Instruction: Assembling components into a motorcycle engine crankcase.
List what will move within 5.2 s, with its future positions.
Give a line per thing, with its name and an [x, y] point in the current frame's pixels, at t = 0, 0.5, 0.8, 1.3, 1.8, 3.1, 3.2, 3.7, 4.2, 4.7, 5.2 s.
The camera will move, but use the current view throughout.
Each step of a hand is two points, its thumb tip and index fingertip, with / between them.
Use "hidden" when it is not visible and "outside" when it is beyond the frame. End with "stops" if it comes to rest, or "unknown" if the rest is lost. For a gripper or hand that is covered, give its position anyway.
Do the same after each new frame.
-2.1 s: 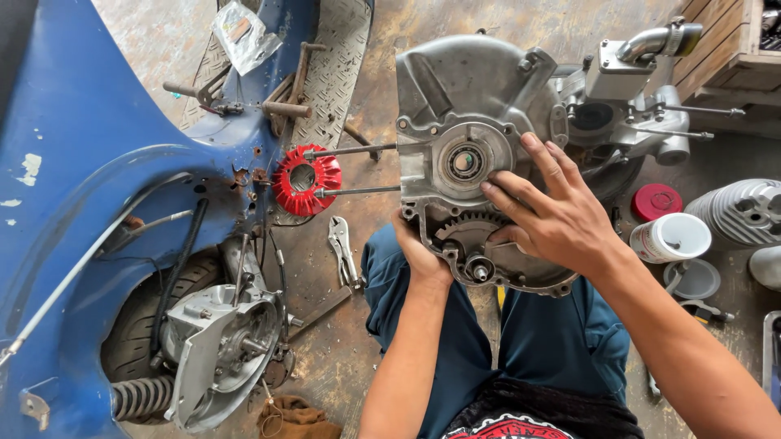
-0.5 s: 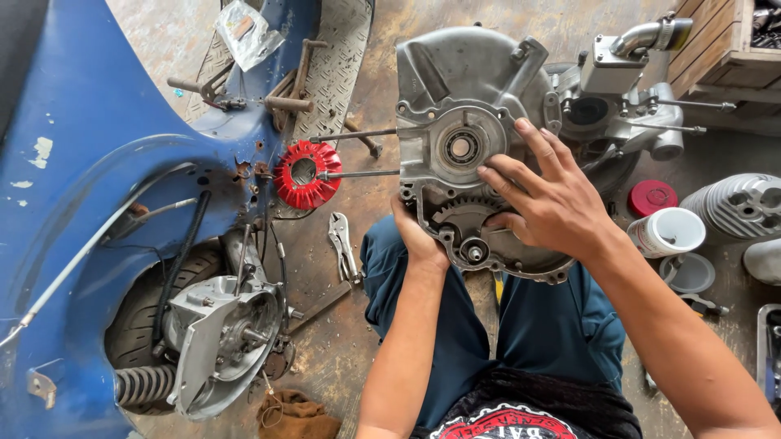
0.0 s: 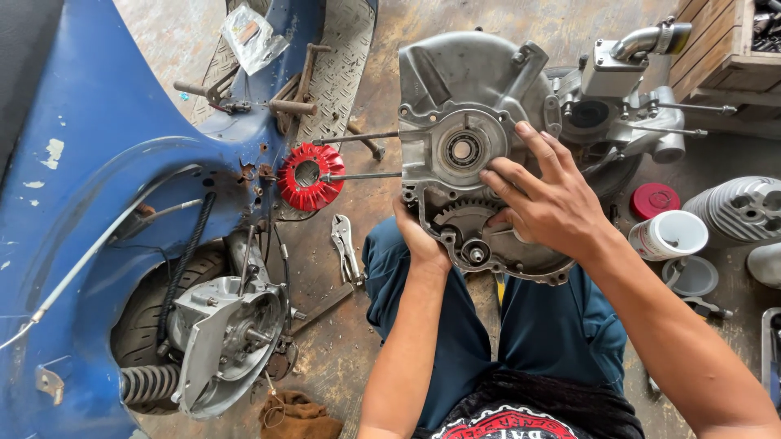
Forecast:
left hand: [401, 190]/[423, 188] [401, 188]/[422, 186] [404, 186]/[425, 184] [404, 184]/[425, 186] [403, 182]/[429, 181] [399, 188]/[435, 168] stops
right hand: [479, 216]/[488, 172] [480, 260]/[479, 214] [465, 258]/[465, 235] [468, 256]/[465, 228] [484, 264]/[472, 213] [456, 285]/[455, 248] [459, 285]/[456, 247] [492, 289]/[471, 261] [470, 272]/[454, 246] [474, 279]/[452, 246] [486, 290]/[462, 261]

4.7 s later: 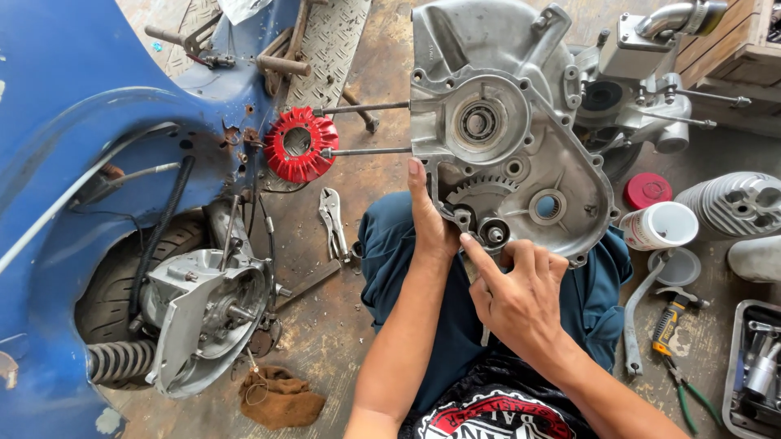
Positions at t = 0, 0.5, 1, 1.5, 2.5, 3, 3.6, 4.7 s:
silver crankcase half: [504, 135] [504, 137] [505, 134] [495, 128] [495, 126] [500, 115] [502, 108] [540, 124]
kickstart quadrant gear with shaft: [483, 195] [483, 196] [485, 193] [488, 182] [489, 169] [497, 161] [569, 208] hidden
left hand: [411, 167]/[447, 150] [407, 168]/[446, 146] [412, 166]/[449, 146] [416, 147]/[446, 149] [415, 146]/[451, 141] [436, 137]/[459, 135] [533, 128]/[496, 141] [596, 129]/[531, 159]
right hand: [484, 271]/[466, 236] [496, 283]/[475, 252] [491, 277]/[471, 244] [489, 233]/[481, 236] [511, 230]/[499, 230] [519, 223]/[509, 219] [532, 251]/[571, 230] [533, 251]/[570, 208]

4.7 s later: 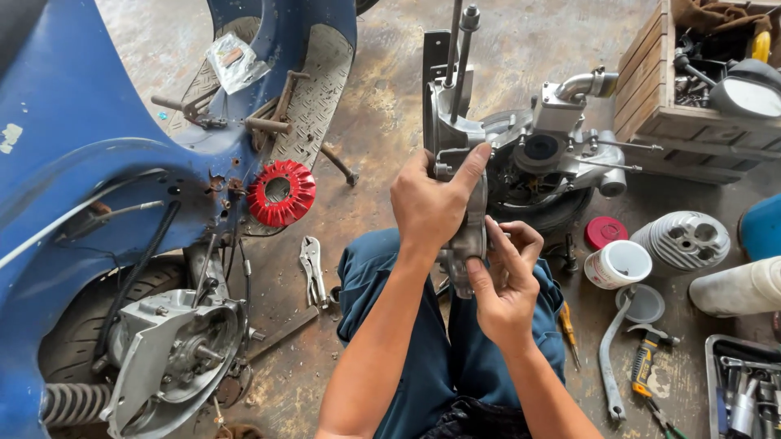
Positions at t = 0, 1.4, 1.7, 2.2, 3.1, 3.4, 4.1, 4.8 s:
silver crankcase half: [458, 152] [459, 156] [461, 154] [457, 154] [443, 175] [466, 178] [473, 190] [493, 201]
kickstart quadrant gear with shaft: hidden [494, 234] [494, 238] [492, 237] [425, 233] [442, 238] [450, 243] [464, 271]
left hand: [494, 152]/[456, 181] [492, 149]/[455, 179] [492, 156]/[458, 179] [490, 153]/[450, 185] [348, 180]/[384, 174] [369, 199]/[412, 178] [381, 214]/[416, 199] [412, 281]/[417, 213]
right hand: [469, 258]/[493, 219] [485, 281]/[491, 252] [477, 288]/[499, 248] [474, 290]/[487, 256] [423, 295]/[450, 239] [443, 298]/[458, 249] [433, 279]/[459, 259] [440, 301]/[460, 287]

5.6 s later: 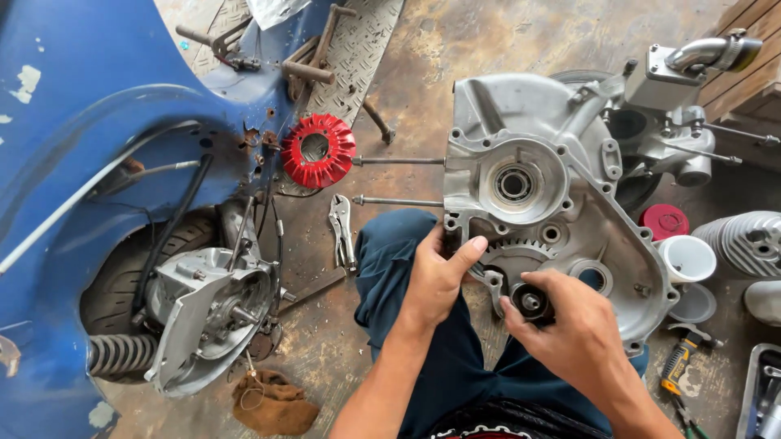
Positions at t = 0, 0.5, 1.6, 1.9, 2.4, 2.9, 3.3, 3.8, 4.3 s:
silver crankcase half: [544, 201] [523, 220] [521, 205] [523, 212] [534, 218] [535, 216] [535, 216] [535, 216] [535, 208]
steel coil spring: [361, 262] [361, 262] [334, 257] [441, 300] [584, 289] [585, 290] [580, 297] [597, 282] [568, 319]
kickstart quadrant gear with shaft: [519, 259] [519, 271] [496, 266] [528, 286] stops
left hand: [477, 246]/[477, 225] [480, 273]/[460, 282] [351, 262]/[326, 252] [453, 313]/[428, 284] [524, 286]/[534, 242] [537, 297]/[538, 258] [550, 288]/[550, 281] [458, 301]/[473, 316] [478, 291]/[510, 274]
right hand: [509, 306]/[525, 278] [533, 321]/[542, 286] [508, 296]/[510, 267] [586, 276]/[550, 256] [566, 321]/[591, 260] [571, 321]/[583, 262] [567, 323]/[568, 268] [613, 315]/[579, 246] [557, 351]/[558, 292]

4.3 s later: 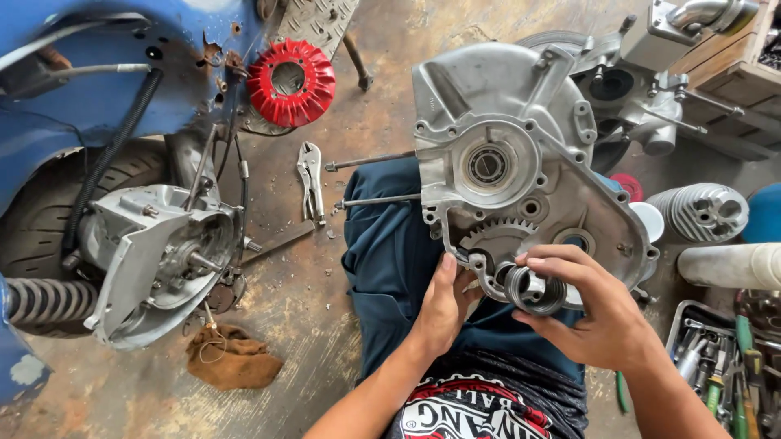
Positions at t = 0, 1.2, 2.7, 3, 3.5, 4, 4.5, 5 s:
steel coil spring: [536, 289] [517, 283] [515, 282] [508, 280] [507, 283] [497, 278] [488, 282] [484, 285]
kickstart quadrant gear with shaft: [499, 239] [508, 237] [522, 239] [517, 241] [528, 247] hidden hidden hidden
left hand: [449, 258]/[480, 245] [472, 236]/[496, 196] [500, 226]/[502, 201] [513, 224]/[506, 190] [524, 229]/[510, 190] [524, 229]/[512, 182] [512, 217]/[511, 179] [514, 213]/[502, 184]
right hand: [521, 319]/[532, 261] [526, 311]/[499, 265] [515, 308]/[513, 247] [503, 307]/[528, 243] [480, 274]/[526, 269] [480, 284]/[515, 260] [479, 300]/[497, 264] [476, 283]/[507, 263]

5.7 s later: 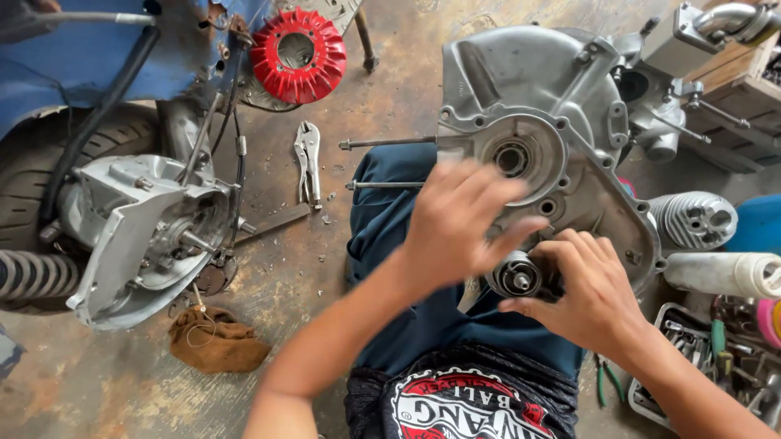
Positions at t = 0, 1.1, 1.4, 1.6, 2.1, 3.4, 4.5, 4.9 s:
silver crankcase half: [541, 165] [532, 176] [525, 168] [532, 167] [588, 170] [566, 105] [566, 131] [564, 130]
steel coil spring: [517, 276] [518, 278] [506, 270] [498, 271] [499, 253] [491, 203] [487, 205] [484, 206]
kickstart quadrant gear with shaft: [549, 262] [551, 260] [540, 253] [537, 255] hidden [529, 202] [534, 207] [530, 208]
left hand: [527, 225]/[510, 204] [543, 315]/[507, 269] [435, 226]/[472, 202] [438, 219]/[465, 196] [423, 216]/[446, 190] [458, 116]/[479, 104] [471, 120]/[497, 119] [466, 123]/[492, 119]
right hand: [504, 309]/[536, 254] [684, 247]/[654, 186] [596, 201]/[620, 169] [608, 215]/[614, 205] [637, 258]/[657, 252] [608, 171]/[637, 159] [549, 189]/[570, 144] [542, 194]/[566, 148]

